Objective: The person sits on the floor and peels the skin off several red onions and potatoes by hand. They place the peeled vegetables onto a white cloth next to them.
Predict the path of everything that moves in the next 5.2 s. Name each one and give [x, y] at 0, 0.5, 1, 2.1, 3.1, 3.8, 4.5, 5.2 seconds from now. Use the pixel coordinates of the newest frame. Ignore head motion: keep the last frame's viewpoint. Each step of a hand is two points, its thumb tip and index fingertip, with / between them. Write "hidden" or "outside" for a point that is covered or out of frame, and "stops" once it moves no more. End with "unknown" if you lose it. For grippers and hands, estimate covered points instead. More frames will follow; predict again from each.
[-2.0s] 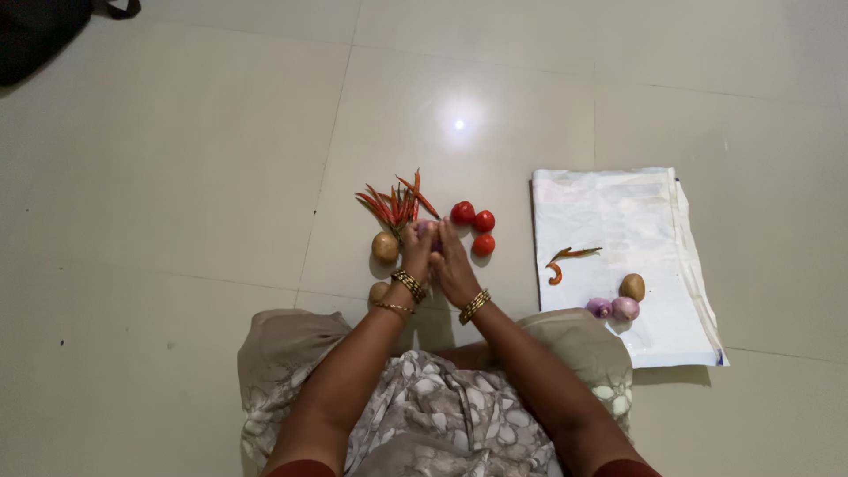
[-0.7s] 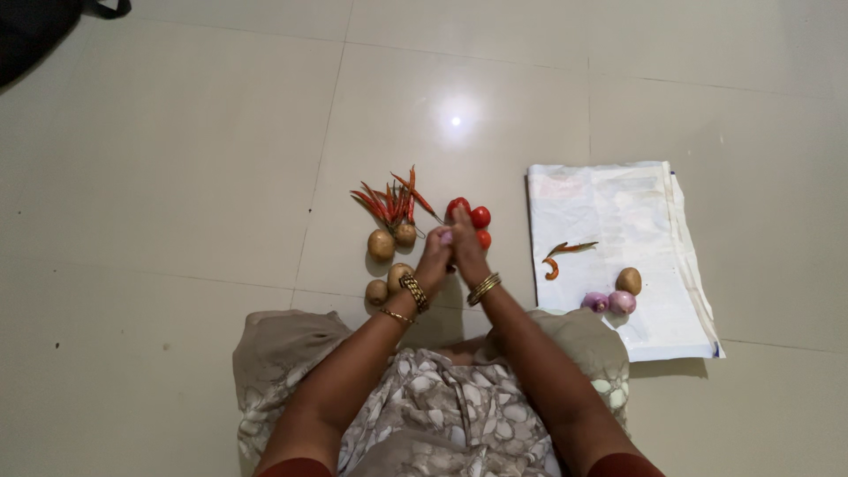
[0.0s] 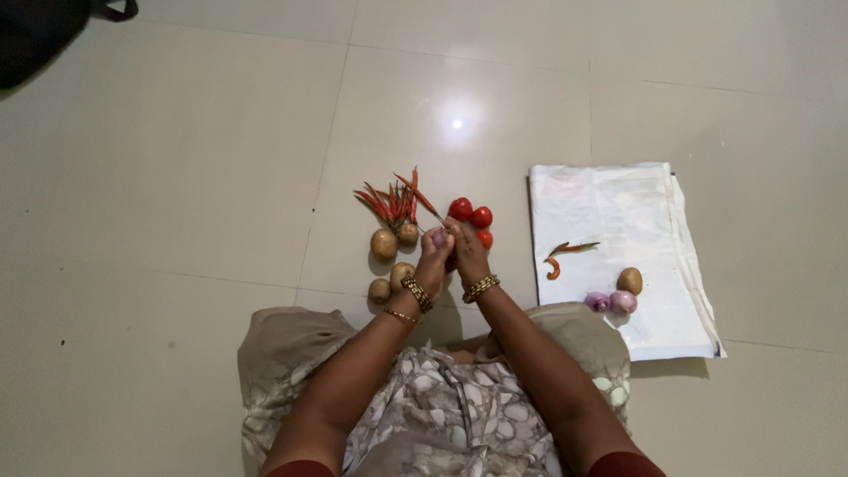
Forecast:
pale pink peeled onion: [440, 240] [437, 235] [436, 236] [427, 235] [446, 250] [443, 244] [430, 230] [412, 227]
left hand: [449, 231]/[442, 224] [441, 228]/[443, 232] [439, 230]/[442, 235] [429, 224]/[428, 225] [452, 248]/[453, 245] [444, 236]/[448, 236] [432, 224]/[435, 224] [411, 212]/[413, 214]
right hand: [456, 226]/[444, 223] [443, 240]/[449, 216] [444, 233]/[446, 207] [429, 249]/[440, 222] [465, 215]/[458, 227] [452, 227]/[457, 209] [437, 235]/[440, 219] [415, 261]/[423, 224]

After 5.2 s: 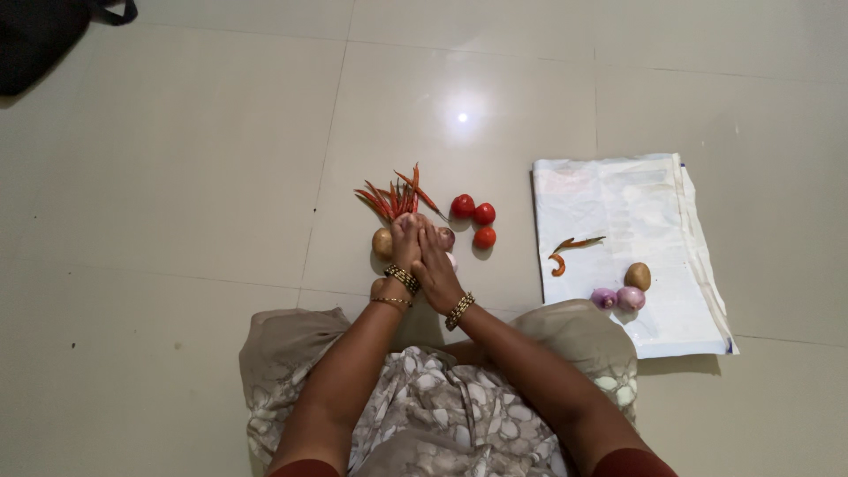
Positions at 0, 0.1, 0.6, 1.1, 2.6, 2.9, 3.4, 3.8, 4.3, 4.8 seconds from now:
pale pink peeled onion: [413, 225] [422, 227] [459, 242] [439, 233] [464, 245] [424, 221] [463, 244] [445, 242] [419, 225] [455, 242]
left hand: [412, 211]/[414, 212] [419, 215]/[419, 214] [461, 241]/[462, 235] [442, 226]/[446, 226] [472, 246]/[471, 230] [420, 210]/[429, 216] [466, 247]/[472, 234] [433, 221]/[440, 222] [410, 213]/[416, 214] [458, 239]/[453, 227]
right hand: [416, 260]/[423, 223] [421, 253]/[430, 219] [474, 210]/[475, 195] [442, 228]/[449, 209] [488, 204]/[482, 197] [425, 247]/[430, 212] [477, 204]/[461, 203] [453, 215]/[437, 217] [424, 245]/[427, 218] [461, 206]/[447, 201]

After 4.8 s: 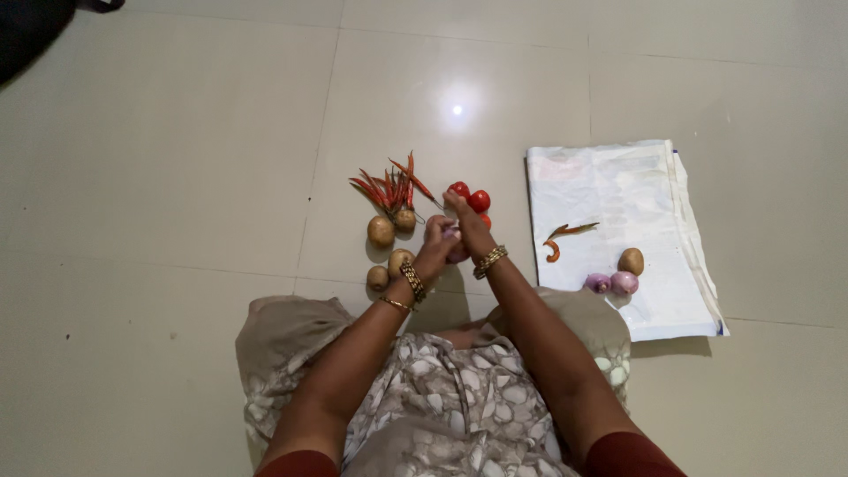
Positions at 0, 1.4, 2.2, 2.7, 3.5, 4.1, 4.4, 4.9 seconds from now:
pale pink peeled onion: [453, 235] [423, 234] [447, 226] [416, 212] [418, 218] [423, 222] [447, 244] [432, 219]
left hand: [457, 231]/[451, 219] [421, 226]/[425, 221] [455, 223]/[454, 220] [424, 203]/[422, 204] [423, 209]/[422, 207] [418, 209]/[425, 210] [429, 215]/[457, 229] [423, 212]/[430, 212]
right hand: [459, 198]/[445, 193] [427, 244]/[441, 216] [465, 202]/[462, 196] [428, 237]/[433, 206] [425, 232]/[432, 206] [428, 241]/[436, 212] [442, 234]/[432, 219] [434, 226]/[439, 211]

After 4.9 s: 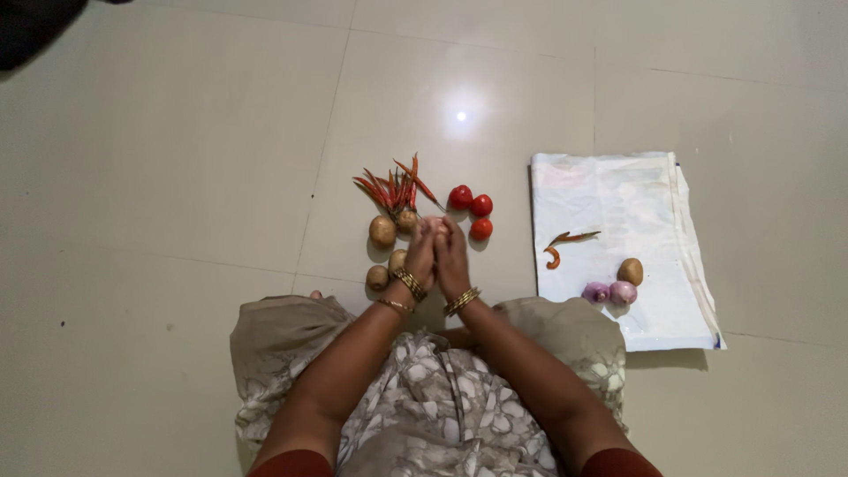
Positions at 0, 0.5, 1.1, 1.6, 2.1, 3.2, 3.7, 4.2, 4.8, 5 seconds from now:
pale pink peeled onion: [437, 228] [458, 254] [384, 215] [464, 265] [470, 239] [491, 267] stops
small purple peeled onion: [596, 293] [596, 293] [596, 293] [596, 293] [596, 293] [572, 239] [450, 206] [473, 213] [442, 197] [482, 224]
left hand: [428, 219]/[434, 219] [448, 225]/[461, 231] [402, 209]/[376, 205] [459, 273]/[455, 261] [449, 247]/[440, 234] [469, 236]/[464, 222] [445, 192]/[451, 183] [478, 207]/[491, 206] [443, 189]/[457, 191] [487, 221]/[496, 214]
right hand: [438, 235]/[443, 219] [466, 213]/[442, 218] [501, 228]/[503, 219] [457, 276]/[456, 248] [457, 254]/[472, 226] [565, 245]/[577, 217] [450, 220]/[459, 183] [503, 188]/[497, 177] [459, 204]/[468, 177] [521, 180]/[499, 173]

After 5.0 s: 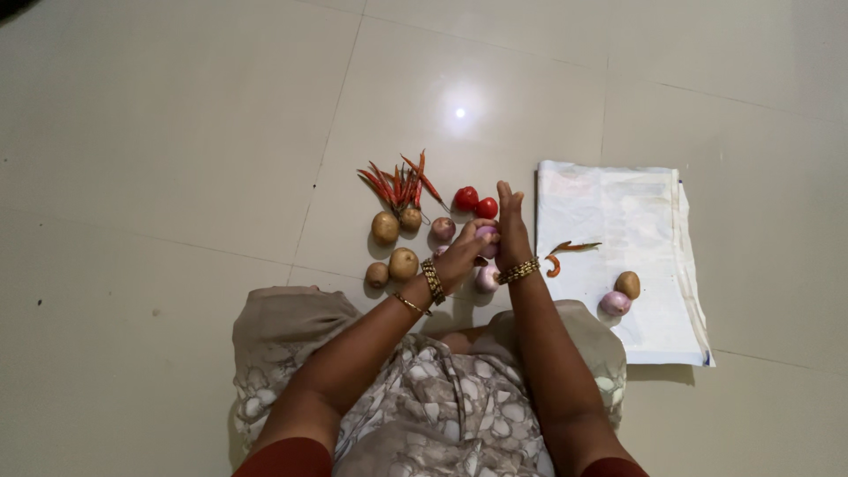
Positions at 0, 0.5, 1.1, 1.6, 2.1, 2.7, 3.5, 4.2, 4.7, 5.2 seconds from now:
small purple peeled onion: [488, 240] [443, 214] [463, 222] [483, 238] [445, 214] [468, 223] [474, 228] [482, 238] [441, 213] [457, 224]
left hand: [487, 233]/[495, 227] [441, 197]/[441, 196] [461, 206]/[467, 212] [485, 232]/[490, 230] [433, 198]/[444, 201] [469, 218]/[472, 210] [470, 220]/[477, 219] [486, 239]/[487, 228] [428, 196]/[434, 203] [449, 211]/[456, 223]
right hand: [522, 195]/[500, 186] [444, 231]/[452, 197] [474, 212]/[479, 190] [513, 200]/[493, 202] [442, 238]/[452, 206] [486, 209]/[485, 189] [495, 210]/[488, 194] [517, 198]/[490, 193] [437, 241]/[447, 203] [458, 214]/[451, 226]

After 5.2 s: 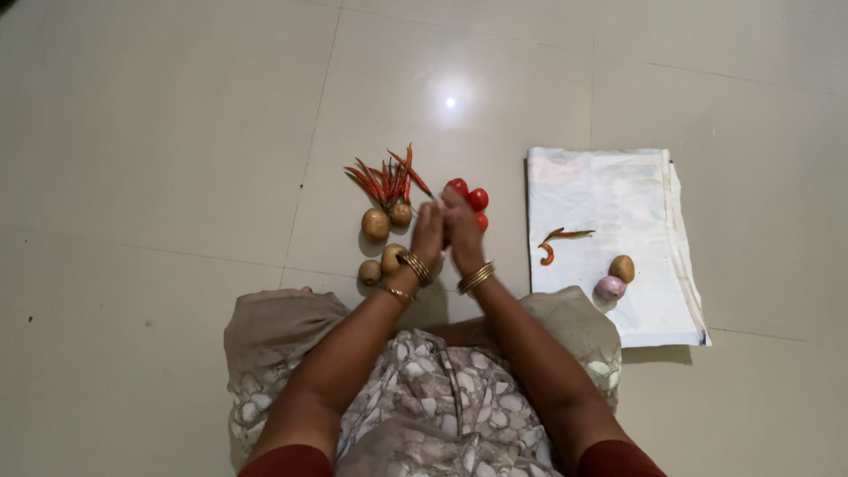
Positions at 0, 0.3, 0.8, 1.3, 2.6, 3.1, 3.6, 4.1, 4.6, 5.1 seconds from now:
small purple peeled onion: [444, 213] [442, 223] [461, 255] [455, 266] [455, 266] [455, 266] [455, 266] [455, 266] [455, 266] hidden
round pink peeled onion: [610, 288] [610, 288] [610, 288] [610, 288] hidden [453, 212] [418, 197] [455, 222] [462, 239] [416, 204]
left hand: [437, 200]/[446, 212] [428, 199]/[440, 216] [421, 206]/[419, 210] [441, 211]/[434, 208] [446, 220]/[442, 213] [451, 207]/[456, 186] [409, 182]/[420, 184] [455, 210]/[460, 205] [463, 217]/[466, 221] [410, 191]/[422, 199]
right hand: [447, 203]/[442, 215] [435, 236]/[443, 202] [461, 250]/[459, 243] [468, 248]/[476, 226] [591, 264]/[591, 255] [454, 216]/[457, 189] [419, 237]/[431, 192] [487, 188]/[488, 168] [483, 189]/[472, 179] [414, 237]/[426, 197]

